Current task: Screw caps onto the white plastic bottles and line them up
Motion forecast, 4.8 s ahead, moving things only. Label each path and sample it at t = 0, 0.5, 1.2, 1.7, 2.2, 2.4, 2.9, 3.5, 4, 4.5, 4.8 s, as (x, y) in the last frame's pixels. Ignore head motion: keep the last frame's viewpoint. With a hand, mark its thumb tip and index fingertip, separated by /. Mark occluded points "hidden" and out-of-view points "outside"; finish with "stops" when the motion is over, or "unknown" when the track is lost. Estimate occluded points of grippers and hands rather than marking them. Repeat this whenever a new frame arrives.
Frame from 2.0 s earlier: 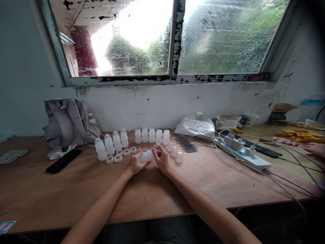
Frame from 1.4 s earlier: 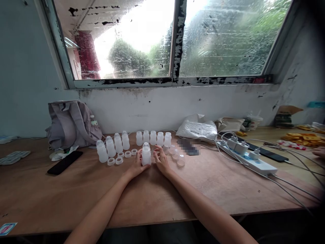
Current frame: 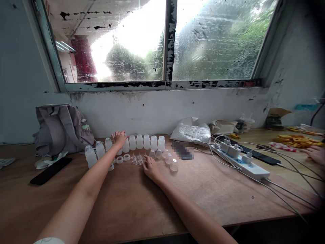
white plastic baby bottle: (133, 142) (133, 142) (133, 142) (133, 142) (133, 142) (133, 142) (133, 142) (133, 142) (132, 142) (133, 145) (133, 157)
white screw ring: (126, 157) (127, 157) (135, 165) (136, 170) (137, 168) (139, 168) (138, 164) (134, 163) (141, 157) stops
clear silicone nipple: (141, 162) (141, 162) (139, 168) (138, 169) (138, 167) (139, 167) (139, 163) (135, 162) (143, 157) stops
left hand: (128, 136)/(125, 134) (128, 154)/(128, 151) (136, 168)/(136, 162) (140, 175)/(140, 167) (135, 161)/(138, 162) (136, 162)/(139, 162) (137, 166)/(141, 163) (134, 162)/(135, 159) (133, 144)/(132, 140) (135, 144)/(135, 144) (131, 155)/(133, 150)
right hand: (144, 164)/(143, 157) (144, 165)/(143, 162) (139, 170)/(137, 171) (145, 163)/(141, 164) (140, 167)/(140, 166) (142, 165)/(143, 164) (143, 165)/(143, 162) (138, 162)/(137, 161) (146, 157)/(146, 160) stops

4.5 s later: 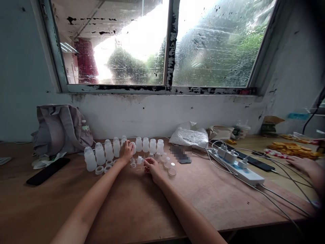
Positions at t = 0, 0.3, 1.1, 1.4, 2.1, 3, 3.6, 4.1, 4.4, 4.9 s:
white plastic baby bottle: (132, 148) (132, 160) (133, 164) (134, 165) (134, 165) (136, 170) (136, 172) (134, 166) stops
left hand: (134, 147)/(134, 147) (131, 158)/(133, 153) (135, 168)/(133, 158) (131, 169)/(133, 161) (132, 169)/(134, 161) (138, 167)/(139, 164) (140, 170)/(142, 171) (137, 171)/(134, 161) stops
right hand: (144, 161)/(146, 162) (144, 161)/(146, 161) (147, 160)/(148, 160) (144, 161)/(145, 162) (145, 159)/(147, 168) (143, 160)/(140, 160) (144, 160)/(139, 159) (150, 158)/(152, 153) (149, 159)/(152, 154) (153, 155)/(154, 155)

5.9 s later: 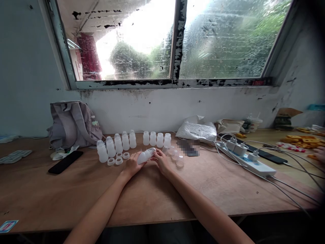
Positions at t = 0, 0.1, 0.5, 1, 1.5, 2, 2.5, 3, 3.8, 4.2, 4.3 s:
white plastic baby bottle: (144, 157) (144, 157) (148, 164) (149, 167) (149, 168) (147, 153) (146, 158) (142, 139) stops
white screw ring: (149, 153) (149, 153) (154, 162) (155, 166) (154, 168) (148, 147) (146, 150) (142, 134) stops
clear silicone nipple: (152, 151) (152, 151) (159, 162) hidden hidden hidden hidden hidden hidden hidden hidden
clear plastic bottle cap: (152, 151) (152, 151) (159, 162) (159, 166) (159, 167) (149, 145) (146, 147) (142, 131) stops
left hand: (146, 162)/(142, 152) (147, 162)/(143, 152) (148, 170)/(149, 157) (149, 175)/(150, 161) (150, 175)/(151, 161) (147, 161)/(145, 150) (147, 153)/(141, 143) (144, 130)/(142, 129) (142, 131)/(139, 130) (142, 130)/(141, 127) (141, 133)/(140, 131)
right hand: (154, 151)/(153, 149) (156, 150)/(154, 150) (160, 146)/(154, 154) (155, 150)/(154, 161) (154, 150)/(153, 161) (159, 147)/(154, 153) (156, 149)/(153, 155) stops

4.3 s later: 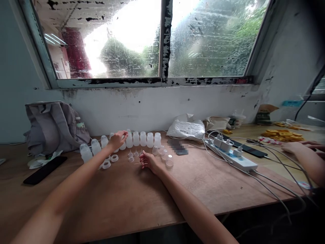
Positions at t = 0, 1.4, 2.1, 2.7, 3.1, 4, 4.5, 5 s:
white screw ring: hidden (105, 164) (112, 156) (133, 164) (133, 165) (133, 162) (131, 163) (125, 157)
white screw ring: (106, 165) (113, 164) (116, 163) stops
clear silicone nipple: hidden (130, 160) (130, 160) (134, 162) (136, 163) (135, 161) (135, 159) (125, 159)
left hand: (128, 134)/(128, 132) (114, 161)/(112, 155) (116, 157)/(113, 150) (137, 166)/(136, 159) (136, 162)/(136, 160) (133, 162)/(136, 159) (132, 159)/(133, 156) (124, 154)/(126, 154)
right hand: (144, 151)/(140, 158) (145, 152)/(144, 154) (139, 162)/(135, 159) (144, 160)/(139, 160) (144, 160)/(139, 160) (138, 161)/(140, 160) (139, 160)/(139, 159) (135, 150)/(134, 142)

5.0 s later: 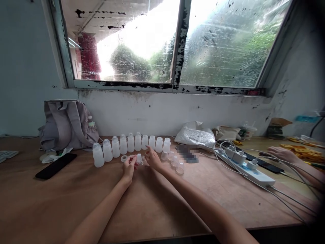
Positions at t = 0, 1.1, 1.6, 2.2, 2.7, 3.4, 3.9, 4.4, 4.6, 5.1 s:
white plastic baby bottle: (145, 142) (151, 166) (150, 163) (149, 163) (150, 164) (153, 167) (142, 170) (144, 166) (142, 164) (139, 165)
clear silicone nipple: (137, 161) (136, 159) (136, 159) (135, 160) (136, 159) (140, 159) (138, 155) (137, 152) stops
left hand: (137, 156)/(137, 156) (137, 157)/(138, 158) (138, 157)/(138, 157) (137, 156)/(137, 161) (137, 156)/(138, 159) (141, 159)/(144, 156) (139, 158)/(139, 161) (142, 157)/(144, 158) (142, 158)/(144, 158) (144, 162)/(142, 159)
right hand: (146, 153)/(145, 145) (153, 162)/(154, 153) (151, 167)/(148, 157) (153, 166)/(147, 158) (151, 168)/(148, 157) (153, 163)/(148, 166) (141, 175)/(141, 166) (148, 163)/(144, 164) (151, 160)/(148, 164) (172, 160)/(176, 159)

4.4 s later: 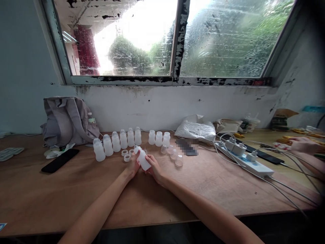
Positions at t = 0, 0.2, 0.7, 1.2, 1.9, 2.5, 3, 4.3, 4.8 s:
white plastic baby bottle: (143, 160) (141, 158) (138, 158) (148, 165) (150, 161) (148, 157) (144, 137) stops
white screw ring: (139, 151) (138, 149) (136, 149) (152, 157) (153, 155) (151, 150) (144, 131) stops
white screw ring: (127, 158) (127, 158) (127, 158) (127, 158) (127, 158) (127, 158) (125, 156) (137, 157) (139, 160)
clear silicone nipple: (136, 146) (137, 145) (136, 145) (155, 153) (155, 151) hidden hidden hidden hidden
clear plastic bottle cap: (174, 157) (174, 157) (173, 155) (161, 147) (155, 151) (153, 146) (145, 129) stops
left hand: (141, 151)/(143, 152) (141, 152)/(144, 152) (144, 156)/(142, 153) (153, 169)/(148, 158) (153, 168)/(148, 158) (147, 159)/(144, 152) (133, 157)/(129, 153) (140, 159)/(138, 154) (142, 160)/(140, 158)
right hand: (147, 156)/(144, 158) (150, 154)/(147, 158) (171, 154)/(175, 153) (163, 143)/(161, 142) (157, 148)/(158, 151) (154, 145)/(154, 141) (146, 131)/(145, 127) (145, 158)/(142, 157) (147, 157)/(142, 155)

